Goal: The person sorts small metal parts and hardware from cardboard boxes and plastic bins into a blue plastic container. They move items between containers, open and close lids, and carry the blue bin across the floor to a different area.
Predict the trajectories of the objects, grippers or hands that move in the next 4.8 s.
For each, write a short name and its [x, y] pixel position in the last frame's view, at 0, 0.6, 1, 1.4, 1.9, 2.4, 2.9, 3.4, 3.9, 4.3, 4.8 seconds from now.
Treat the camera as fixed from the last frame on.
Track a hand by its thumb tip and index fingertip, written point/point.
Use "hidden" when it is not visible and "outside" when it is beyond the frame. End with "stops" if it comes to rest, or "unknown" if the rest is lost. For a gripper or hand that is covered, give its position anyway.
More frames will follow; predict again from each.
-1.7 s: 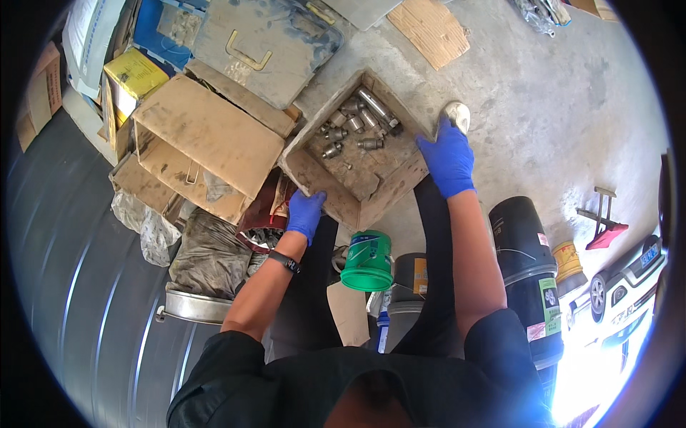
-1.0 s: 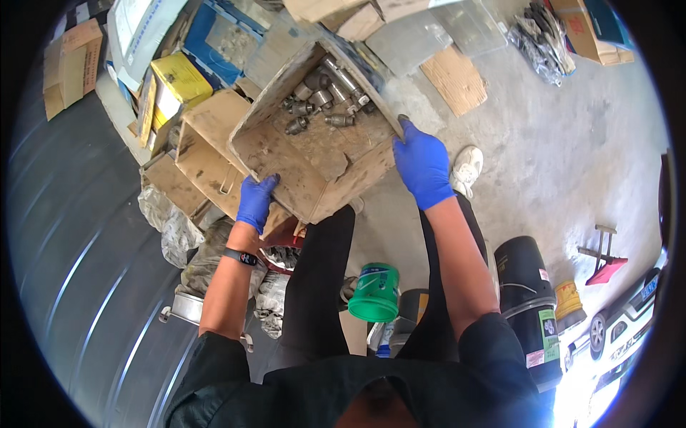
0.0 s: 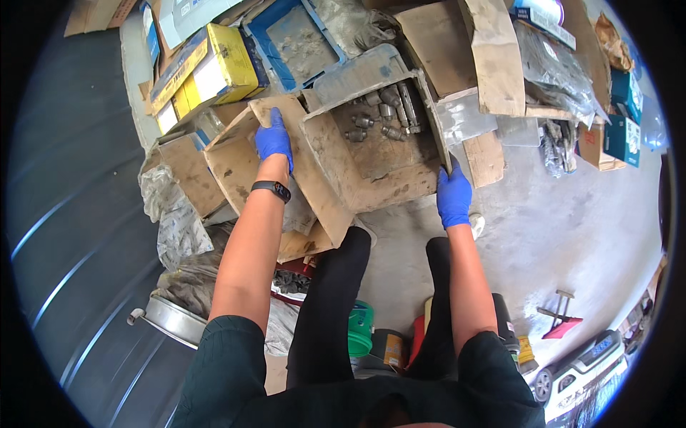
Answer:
open cardboard box of metal sockets: [375, 141] [389, 149] [386, 153] [381, 142] stops
stained cardboard box holding a plastic bag: [273, 180] [261, 176] [266, 168] [267, 171] [264, 170] [266, 175] [267, 172] [265, 169] [262, 160] [261, 168] [266, 172]
dark grimy metal part: [373, 30] [373, 30] [373, 30] [373, 30] [370, 37] [366, 11] [398, 9] [391, 6] stops
left hand: [277, 108]/[275, 116] [288, 112]/[286, 121] [287, 114]/[284, 123] [286, 123]/[280, 133] [288, 120]/[285, 132] [289, 120]/[284, 133] [292, 117]/[288, 129] [290, 121]/[284, 130] [289, 123]/[282, 128] [290, 122]/[286, 132] [295, 119]/[289, 129]
right hand: [442, 167]/[451, 153] [450, 171]/[460, 167] [448, 178]/[458, 174] [381, 45]/[399, 11] [379, 34]/[384, 35] outside/[380, 0] outside/[418, 3] [367, 21]/[366, 23] [376, 30]/[379, 29] [370, 38]/[374, 38] [319, 42]/[320, 40]

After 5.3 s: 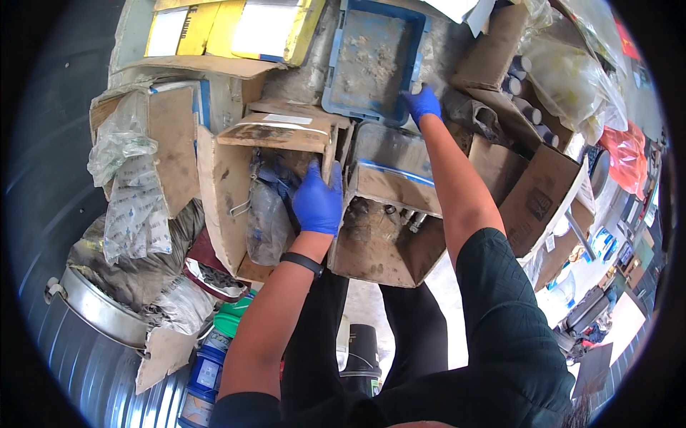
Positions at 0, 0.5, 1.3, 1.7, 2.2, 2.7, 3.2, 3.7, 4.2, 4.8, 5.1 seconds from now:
blue plastic bin: [375, 62] [378, 58] [426, 92] [524, 156] [607, 289] [594, 352] [547, 378] [462, 404] [443, 404] [477, 389] [483, 386]
left hand: [337, 165]/[317, 161] [338, 164]/[317, 160] [337, 160]/[319, 154] [339, 154]/[320, 146] [297, 254]/[288, 239] [252, 361]/[254, 357] [235, 356]/[241, 349] [191, 315]/[196, 311] [212, 323]/[216, 316] [385, 357]/[373, 339] [480, 294]/[464, 261]
right hand: [403, 89]/[423, 84] [410, 92]/[416, 94] [477, 148]/[478, 147] [550, 222]/[549, 211] [582, 333]/[582, 321] [562, 374]/[562, 364] [514, 388]/[511, 382] [433, 407]/[428, 403] [416, 408]/[408, 403] [452, 398]/[444, 395] [455, 397]/[452, 393]

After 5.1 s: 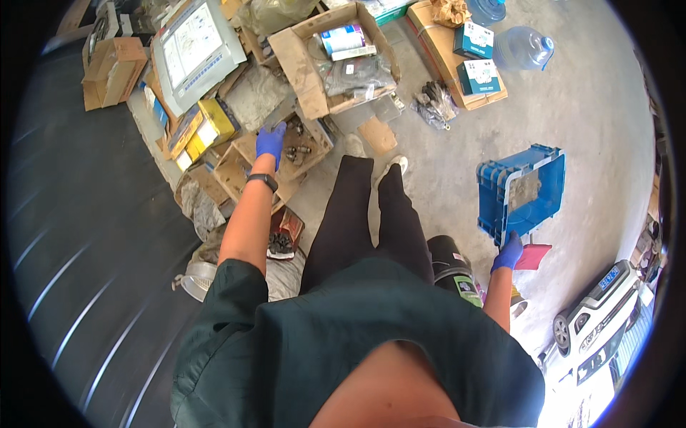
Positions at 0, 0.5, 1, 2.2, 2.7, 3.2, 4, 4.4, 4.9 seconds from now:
blue plastic bin: [522, 193] [502, 189] [496, 189] [476, 161] [476, 178] [475, 171] [455, 159] [452, 155] [455, 149]
large cardboard box with can and bagged parts: [338, 62] [339, 59] [347, 67] [318, 85] [319, 89] [326, 88] [306, 99] stops
left hand: [285, 125]/[275, 124] [324, 75]/[285, 75] [318, 75]/[305, 79] [292, 107]/[291, 109] [296, 103]/[293, 107] [306, 110]/[304, 110] [279, 119]/[280, 118] [275, 115]/[279, 116] [278, 119]/[278, 119]
right hand: [513, 231]/[507, 230] [498, 230]/[493, 227] [493, 230]/[490, 229] [481, 201]/[478, 200] [477, 212]/[474, 213] [480, 206]/[476, 206] [448, 181]/[445, 185] [438, 173]/[435, 175] [414, 123]/[418, 118]

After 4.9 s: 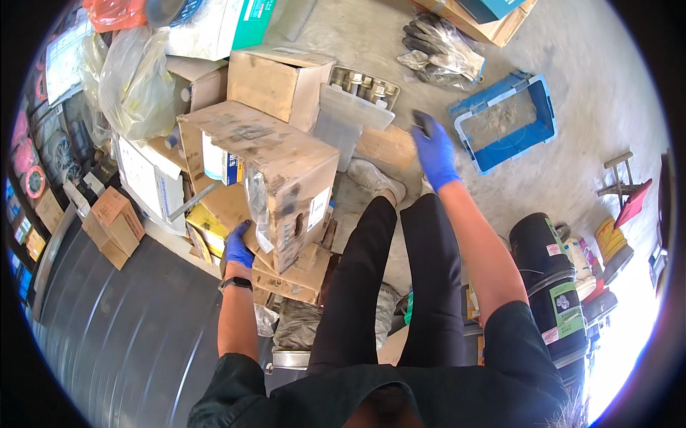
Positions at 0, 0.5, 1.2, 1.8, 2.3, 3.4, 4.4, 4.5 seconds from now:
large cardboard box with can and bagged parts: [257, 180] [264, 182] [276, 168] [274, 161] [267, 137] [256, 131] stops
small plain cardboard box: [278, 86] [271, 84] [291, 82] [286, 64] stops
left hand: [247, 223]/[250, 219] [248, 225]/[250, 219] [265, 212]/[260, 204] [277, 201]/[268, 199] [261, 170]/[250, 167] [328, 215]/[313, 194] [286, 276]/[286, 269] [288, 274]/[289, 267]
right hand: [414, 127]/[417, 112] [291, 87]/[307, 67] [339, 88]/[348, 69] [297, 128]/[303, 108] [295, 86]/[295, 71] [490, 194]/[486, 195] [464, 148]/[456, 144] [468, 149]/[461, 145]

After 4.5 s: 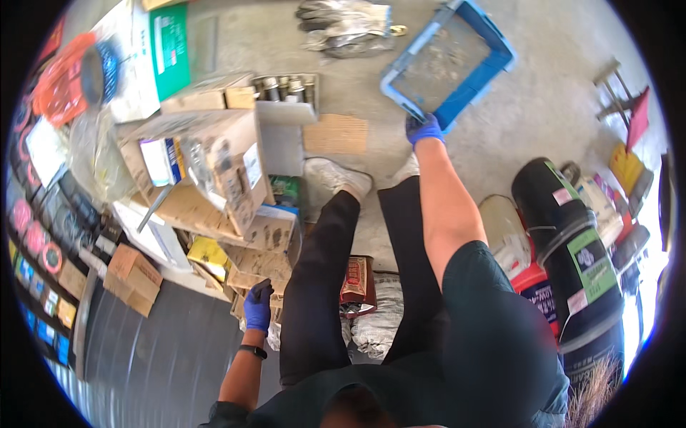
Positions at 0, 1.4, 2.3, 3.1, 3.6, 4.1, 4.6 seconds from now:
left hand: [263, 291]/[263, 285] [281, 317]/[280, 305] outside unknown
right hand: [422, 114]/[414, 113] [614, 285]/[607, 277] unknown

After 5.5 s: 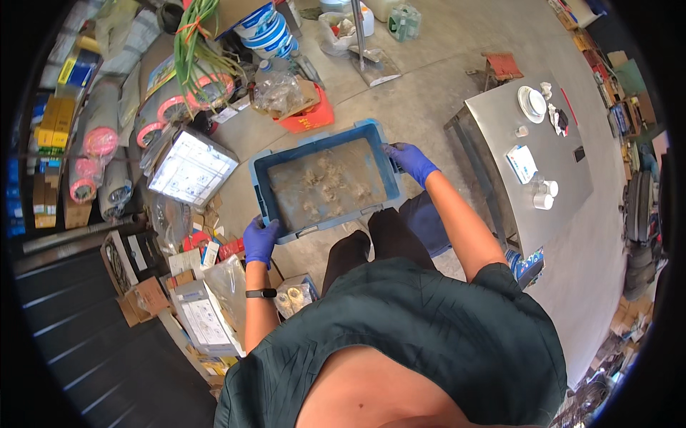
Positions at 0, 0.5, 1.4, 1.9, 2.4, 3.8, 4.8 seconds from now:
blue plastic bin: [326, 180] [326, 101] [297, 63] [315, 47] [334, 32] [347, 27] [348, 22]
long-handled broom and dustpan set: [370, 53] [370, 53] [374, 59] [408, 47] [450, 39] outside outside
left hand: [276, 220]/[270, 215] [278, 141]/[274, 143] [278, 81]/[267, 91] [294, 61]/[284, 70] [317, 41]/[308, 50] [303, 24]/[305, 33] [311, 12]/[319, 22]
right hand: [382, 146]/[387, 158] [377, 85]/[381, 94] [353, 24]/[365, 17] [395, 5]/[398, 5] [436, 14]/[440, 12] [362, 21]/[366, 27] [362, 15]/[369, 21]

